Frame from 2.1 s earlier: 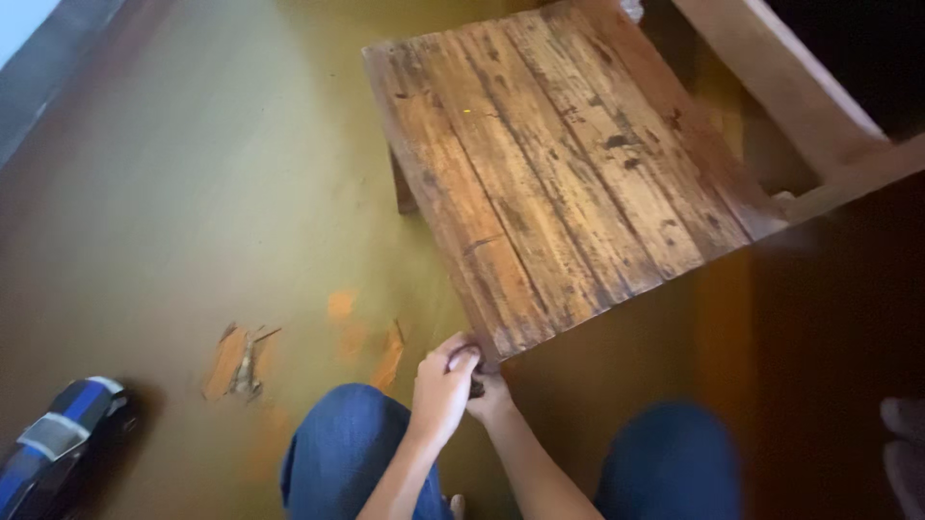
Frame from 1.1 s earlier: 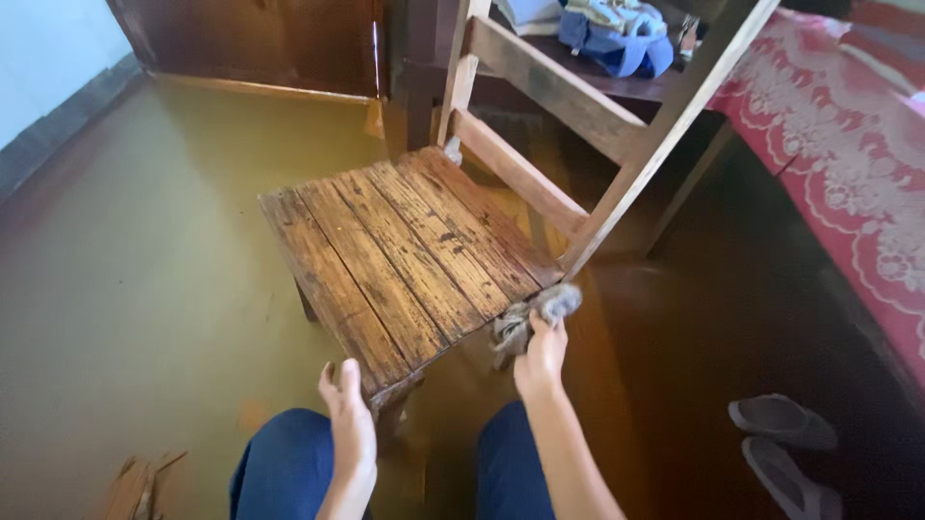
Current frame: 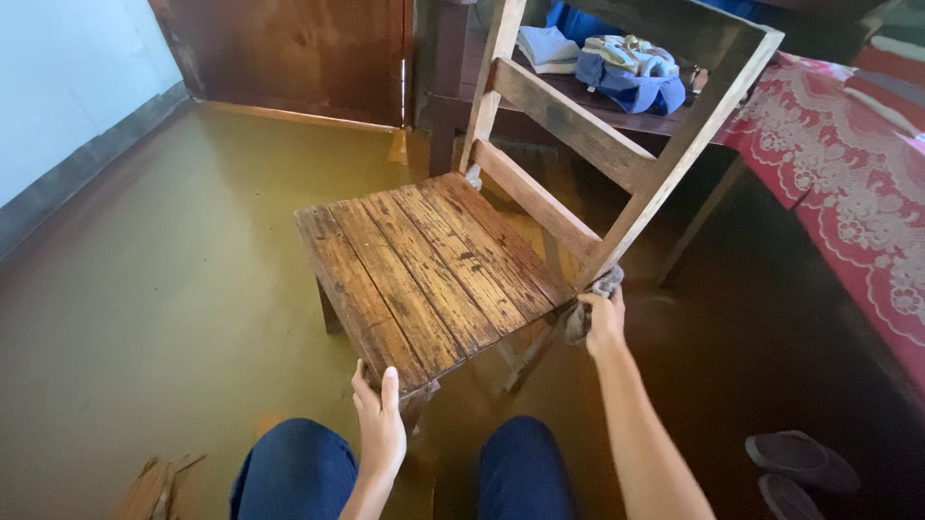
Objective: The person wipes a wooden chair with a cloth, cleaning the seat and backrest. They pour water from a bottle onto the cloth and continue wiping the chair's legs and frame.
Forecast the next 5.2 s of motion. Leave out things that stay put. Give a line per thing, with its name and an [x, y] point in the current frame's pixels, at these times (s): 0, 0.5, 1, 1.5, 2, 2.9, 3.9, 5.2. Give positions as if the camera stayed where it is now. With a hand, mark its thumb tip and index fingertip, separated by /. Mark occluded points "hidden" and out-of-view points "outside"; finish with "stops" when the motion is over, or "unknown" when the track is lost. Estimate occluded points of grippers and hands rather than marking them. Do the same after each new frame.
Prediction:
wooden chair: [462, 267] [457, 256] [424, 249] [419, 254] [419, 254] [419, 254] [419, 254] [430, 256]
gray cloth: [596, 296] [585, 302] [512, 355] [464, 397] [454, 360] [453, 397] [447, 444] [510, 348]
left hand: [388, 371]/[357, 363] [389, 380]/[340, 353] [267, 319]/[220, 318] [365, 332]/[352, 325] [424, 355]/[437, 319] [406, 388]/[415, 347] [454, 517]/[461, 493] [513, 345]/[474, 311]
right hand: [584, 296]/[601, 275] [558, 288]/[584, 269] [478, 333]/[505, 317] [463, 371]/[495, 350] [485, 360]/[478, 350] [485, 393]/[478, 384] [459, 436]/[459, 433] [479, 369]/[488, 345]

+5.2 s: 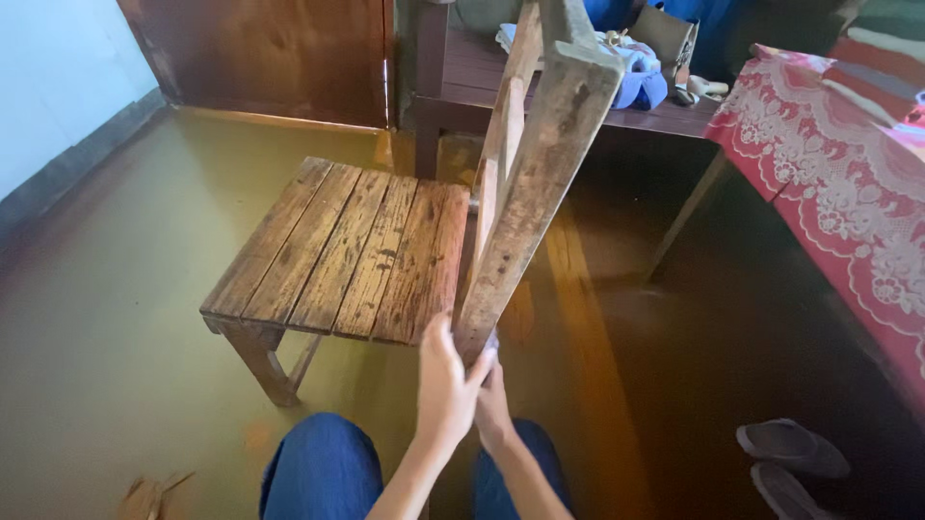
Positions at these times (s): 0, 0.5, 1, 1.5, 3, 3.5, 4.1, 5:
wooden chair: [397, 257] [404, 253] [420, 268] [413, 270] [454, 247] [458, 268] stops
gray cloth: [490, 347] [483, 408] [476, 408] [482, 342] [420, 350] [452, 413] [512, 459] [557, 471]
left hand: [489, 347]/[446, 312] [493, 336]/[452, 311] [487, 374]/[450, 340] [454, 388]/[393, 349] [359, 345]/[348, 314] [423, 375]/[444, 377] [503, 431]/[526, 436] [553, 441]/[575, 449]
right hand: [459, 370]/[468, 345] [464, 358]/[461, 339] [461, 386]/[472, 352] [499, 309]/[477, 294] [425, 293]/[416, 299] [479, 366]/[453, 371] outside outside

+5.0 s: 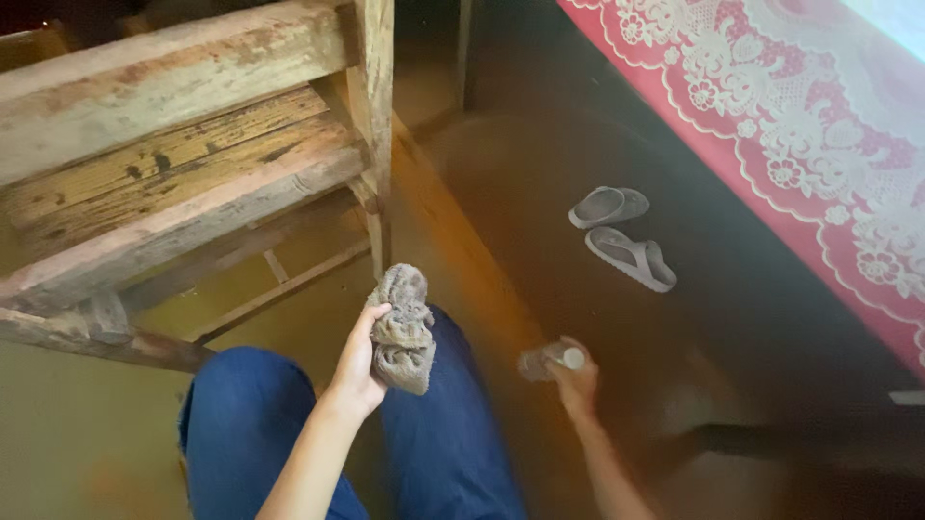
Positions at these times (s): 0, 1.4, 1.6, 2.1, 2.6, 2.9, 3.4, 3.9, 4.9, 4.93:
gray cloth: [402, 329] [315, 388] [307, 395] [306, 402] [310, 403] [312, 384] [324, 369] [327, 379] [304, 375] [304, 374]
clear plastic water bottle: [549, 361] [371, 353] [370, 349] [372, 355] [378, 356] [361, 367] [486, 346] [485, 381] stops
left hand: [385, 306]/[413, 300] [281, 360]/[295, 348] [267, 367]/[292, 355] [261, 370]/[296, 357] [268, 369]/[304, 358] [271, 351]/[302, 340] [279, 337]/[312, 332] [282, 352]/[316, 343] [262, 345]/[291, 331] [265, 343]/[293, 331]
right hand: [548, 364]/[560, 338] [370, 385]/[312, 343] [367, 382]/[305, 349] [363, 386]/[307, 355] [365, 387]/[310, 356] [366, 390]/[320, 336] [476, 356]/[485, 322] [476, 390]/[490, 369] [296, 367]/[319, 324] [297, 370]/[315, 326]

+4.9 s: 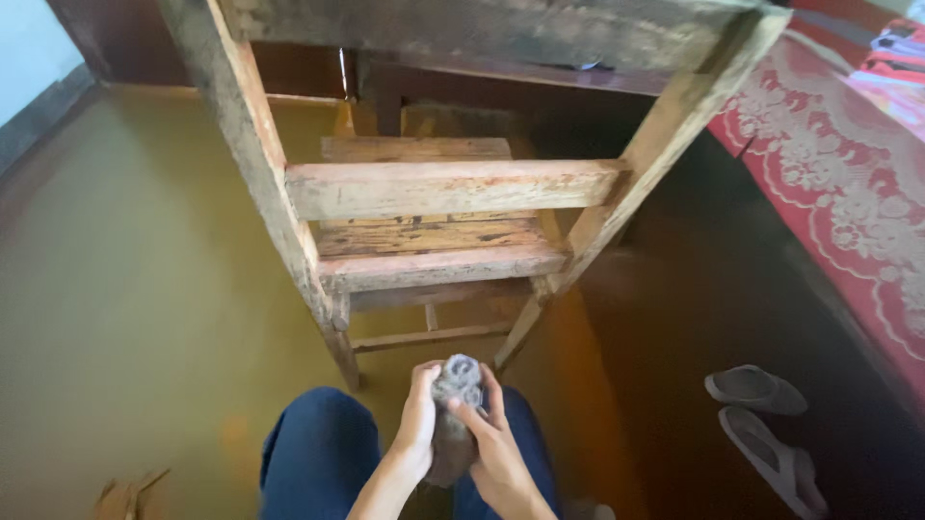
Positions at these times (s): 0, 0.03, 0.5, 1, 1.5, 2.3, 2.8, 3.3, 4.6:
wooden chair: [434, 228] [434, 228] [434, 228] [434, 228] [434, 228] [447, 219] [452, 212] [446, 220] [437, 226]
gray cloth: [455, 409] [455, 408] [474, 392] [481, 329] [539, 281] [743, 58] outside outside outside
left hand: [432, 368]/[453, 367] [434, 368]/[454, 367] [449, 360]/[455, 356] [436, 307]/[450, 318] [456, 130]/[450, 140] [234, 42]/[257, 83] [268, 65]/[302, 110] [263, 84]/[302, 122] [207, 99]/[262, 133]
right hand: [462, 400]/[479, 371] [461, 403]/[476, 372] [471, 394]/[487, 360] [534, 299]/[508, 282] [583, 269]/[535, 261] [735, 34]/[783, 43] outside outside outside

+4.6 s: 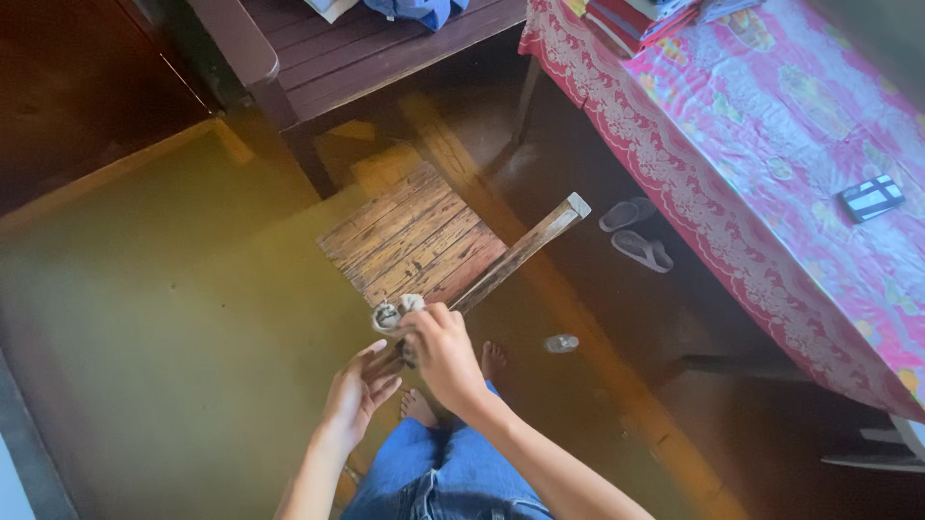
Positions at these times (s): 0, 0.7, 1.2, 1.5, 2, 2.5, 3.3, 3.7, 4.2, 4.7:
wooden chair: [426, 272] [429, 264] [444, 243] [447, 234] [453, 236] [451, 236] [439, 251] [438, 259] [422, 267] [422, 267]
gray cloth: [396, 318] [478, 264] [565, 186] [615, 237] [571, 196] [579, 211] [419, 329] [520, 248] [385, 336] [409, 350]
left hand: [366, 353]/[385, 344] [401, 321]/[404, 313] [479, 292]/[474, 284] [486, 286]/[482, 277] [485, 286]/[479, 280] [485, 284]/[478, 280] [400, 352]/[384, 348] [402, 358]/[396, 348] [375, 369]/[375, 358] [330, 396]/[336, 381]
right hand: [414, 342]/[406, 329] [513, 283]/[487, 265] [578, 201]/[576, 188] [620, 233]/[618, 222] [580, 196]/[575, 181] [591, 216]/[590, 206] [422, 325]/[409, 322] [532, 238]/[519, 248] [379, 321]/[376, 324] [403, 404]/[390, 395]

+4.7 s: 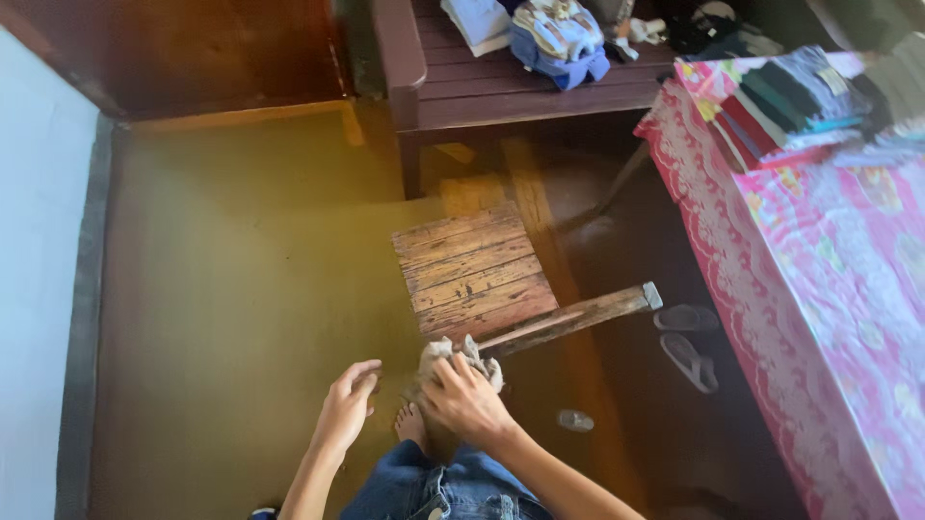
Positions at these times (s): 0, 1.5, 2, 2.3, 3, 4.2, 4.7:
gray cloth: [457, 363] [479, 387] [460, 392] [453, 406] [448, 410] [488, 422] [557, 394]
left hand: [372, 377]/[380, 366] [448, 363]/[460, 352] [446, 363]/[457, 351] [446, 363]/[457, 351] [446, 366]/[457, 352] [472, 415]/[483, 401] [490, 397]/[492, 384]
right hand: [435, 409]/[427, 396] [477, 371]/[467, 360] [465, 373]/[455, 364] [475, 394]/[462, 385] [465, 398]/[454, 390] [499, 406]/[507, 394] [558, 371]/[564, 361]

